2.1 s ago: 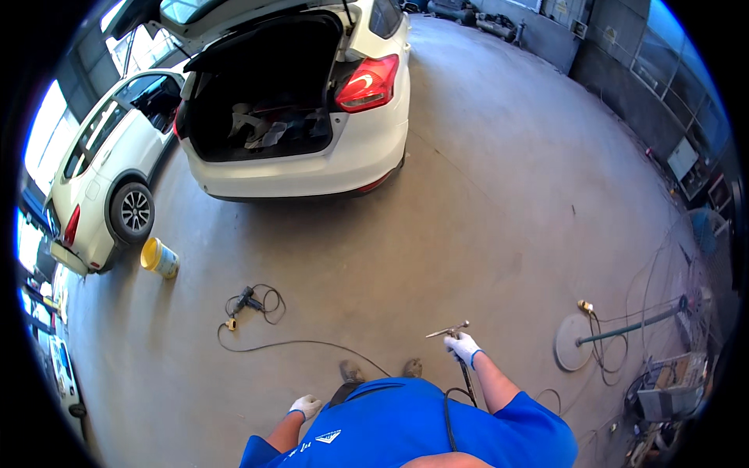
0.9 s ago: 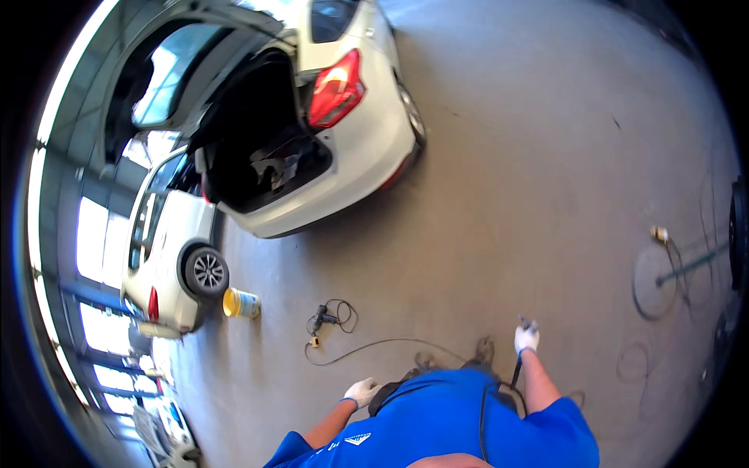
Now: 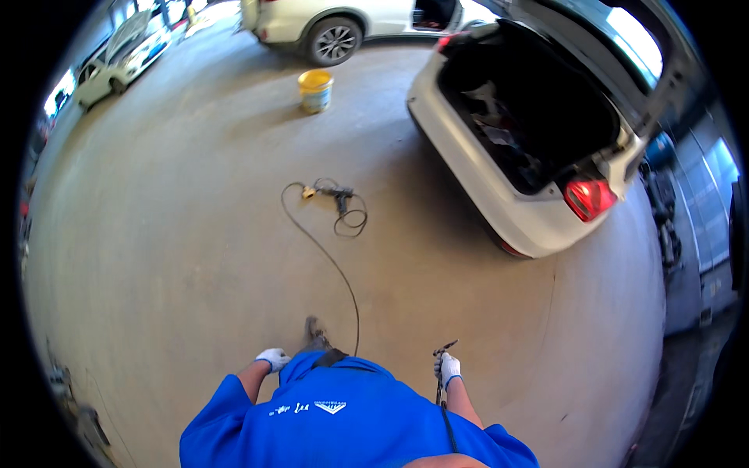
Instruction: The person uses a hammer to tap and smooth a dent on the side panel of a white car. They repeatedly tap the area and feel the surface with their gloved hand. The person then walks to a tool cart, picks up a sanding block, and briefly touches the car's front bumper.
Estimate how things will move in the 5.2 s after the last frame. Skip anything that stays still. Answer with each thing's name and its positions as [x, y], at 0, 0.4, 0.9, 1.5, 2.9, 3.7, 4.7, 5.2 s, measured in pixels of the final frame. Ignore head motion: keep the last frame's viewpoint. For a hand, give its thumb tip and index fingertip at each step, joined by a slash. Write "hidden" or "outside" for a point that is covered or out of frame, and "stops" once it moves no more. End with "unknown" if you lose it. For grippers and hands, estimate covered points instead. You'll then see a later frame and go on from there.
metal body hammer: [442, 360] [421, 327] [410, 276] [400, 187] [372, 66] [391, 47] [428, 46] [454, 43]
left hand: [292, 359]/[285, 360] [256, 330]/[253, 332] [266, 290]/[263, 295] [269, 235]/[266, 242] [290, 105]/[287, 111] [325, 55]/[323, 59] [380, 27]/[377, 30] [415, 17]/[412, 20]
right hand: [442, 353]/[440, 356] [420, 313]/[417, 323] [408, 263]/[406, 270] [392, 179]/[394, 183] [370, 65]/[372, 70] [389, 46]/[389, 48] [427, 45]/[427, 47] [443, 52]/[444, 56]

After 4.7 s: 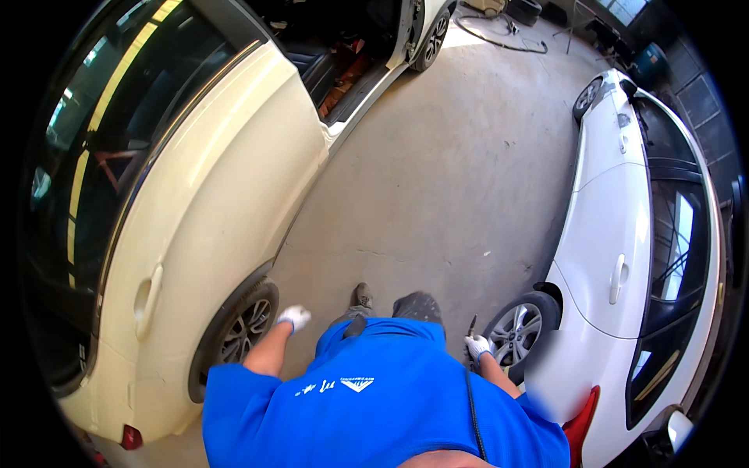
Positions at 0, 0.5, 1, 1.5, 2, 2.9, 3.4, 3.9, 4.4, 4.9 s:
metal body hammer: [472, 337] [508, 232] [525, 146] [540, 98] [548, 67] [555, 67] [555, 33] [545, 27] outside outside
left hand: [314, 315]/[310, 315] [362, 169]/[356, 174] [393, 121]/[387, 129] [441, 43]/[435, 47] [462, 42]/[456, 46] [499, 8]/[496, 10] outside outside outside outside
right hand: [468, 339]/[470, 343] [487, 271]/[492, 282] [519, 137]/[522, 145] [526, 130]/[529, 139] [547, 63]/[549, 69] [551, 62]/[552, 67] [553, 30]/[555, 33] [546, 25]/[546, 27] outside outside

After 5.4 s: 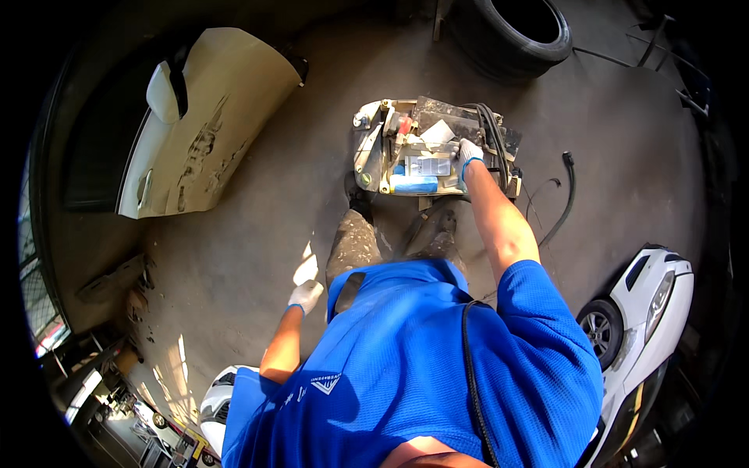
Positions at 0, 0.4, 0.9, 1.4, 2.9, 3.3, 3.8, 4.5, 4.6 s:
metal body hammer: [435, 147] [448, 137] stops
wide putty knife with handle: hidden hidden hidden [470, 204] [463, 209] [434, 207] [433, 245] [444, 208] [469, 177]
small flat filler spreader: hidden hidden [433, 204] [433, 204] [428, 203] [422, 207] [415, 233] [461, 197] [480, 175]
left hand: [319, 282]/[318, 283] [263, 192]/[262, 198] [380, 181]/[376, 179] [407, 241]/[400, 237] [417, 207]/[414, 194] [418, 206]/[412, 206] [408, 236]/[404, 237] [451, 202]/[446, 194] [470, 183]/[470, 173]
right hand: [466, 141]/[465, 143] [435, 190]/[435, 192] [436, 274]/[433, 276] [466, 263]/[465, 262] [464, 222]/[463, 220] [428, 223]/[427, 222] [412, 272]/[418, 263] [442, 254]/[443, 248] [441, 266]/[438, 262]

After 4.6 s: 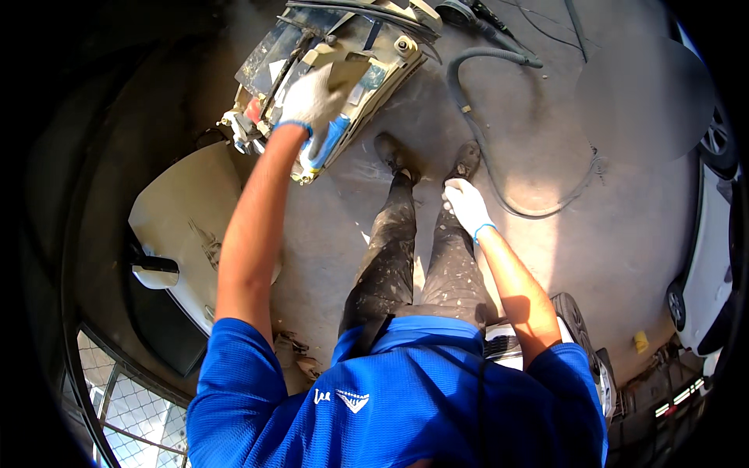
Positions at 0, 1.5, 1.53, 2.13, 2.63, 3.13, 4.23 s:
ribbed grey-green vacuum hose: [532, 215] [532, 215] [532, 215] [532, 215] [532, 215] [532, 215] [596, 84]
wide putty knife with handle: [345, 80] [342, 77] [343, 77] [316, 66] [316, 66] [316, 66] hidden
left hand: [347, 87]/[342, 74] [326, 96]/[325, 84] [326, 101]/[326, 88] [389, 198]/[389, 197] [402, 179]/[401, 178] [467, 169]/[461, 164] [636, 134]/[627, 119]
right hand: [448, 190]/[446, 185] [353, 57]/[353, 43] [363, 72]/[363, 59] [469, 204]/[467, 205] [475, 222]/[471, 224] [523, 206]/[517, 208] [598, 87]/[597, 88]

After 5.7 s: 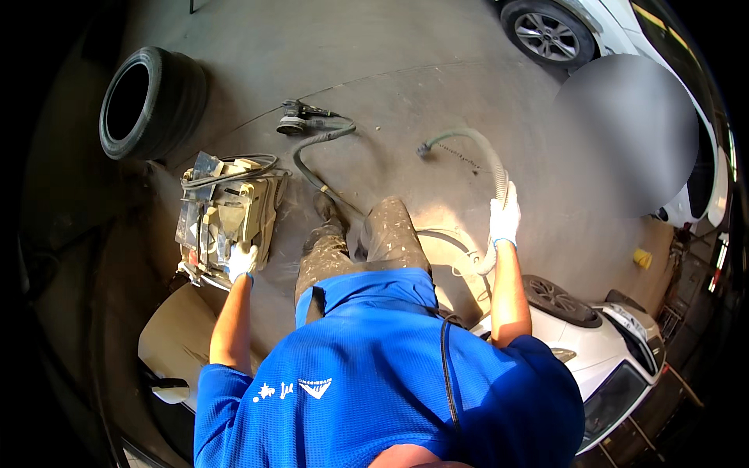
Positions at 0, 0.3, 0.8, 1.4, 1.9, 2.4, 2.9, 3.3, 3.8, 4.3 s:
ribbed grey-green vacuum hose: [501, 193] [493, 272] [502, 298] [450, 310] [382, 352] [350, 373] [321, 380] [278, 397] [256, 418] [226, 396]
thin power cord with plug: [454, 152] [494, 255] [499, 302] hidden hidden [367, 355] [291, 365] [268, 384] [243, 405] [219, 389]
left hand: [255, 247]/[249, 244] [286, 315]/[282, 311] [479, 340]/[479, 316] [463, 391]/[457, 376] [356, 430]/[352, 419] [326, 418]/[321, 411] [308, 407]/[301, 395] [284, 408]/[286, 406] [254, 420]/[259, 417] [226, 408]/[227, 402]
right hand: [496, 201]/[513, 181] [506, 256]/[510, 249] [503, 330]/[502, 326] [498, 281]/[493, 280] [450, 309]/[440, 303] [368, 375]/[367, 368] [319, 402]/[310, 395] [311, 426]/[298, 419] [322, 378]/[319, 373] [273, 386]/[272, 380]

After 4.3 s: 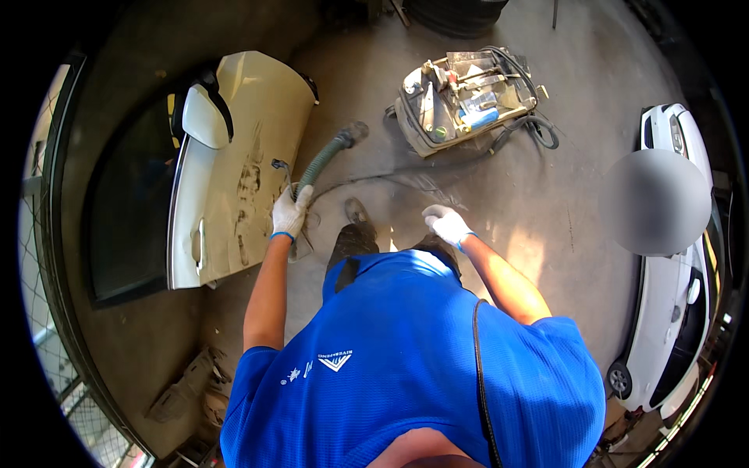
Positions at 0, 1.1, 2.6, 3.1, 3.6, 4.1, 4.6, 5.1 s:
ribbed grey-green vacuum hose: [304, 185] [390, 77] [361, 141] [355, 128] [357, 129] [361, 130] [365, 135] [369, 136]
thin power cord with plug: [287, 175] [383, 62] [395, 75] [388, 77] [383, 79] [387, 83] [396, 82] [399, 85]
left hand: [311, 188]/[302, 189] [371, 71]/[369, 72] [427, 55]/[425, 57] unknown
right hand: [431, 220]/[427, 215] [421, 67]/[409, 69] [389, 150]/[394, 157] [379, 124]/[381, 128] [382, 124]/[382, 127] [386, 124]/[386, 127] [396, 121]/[400, 131] [397, 125]/[398, 127]

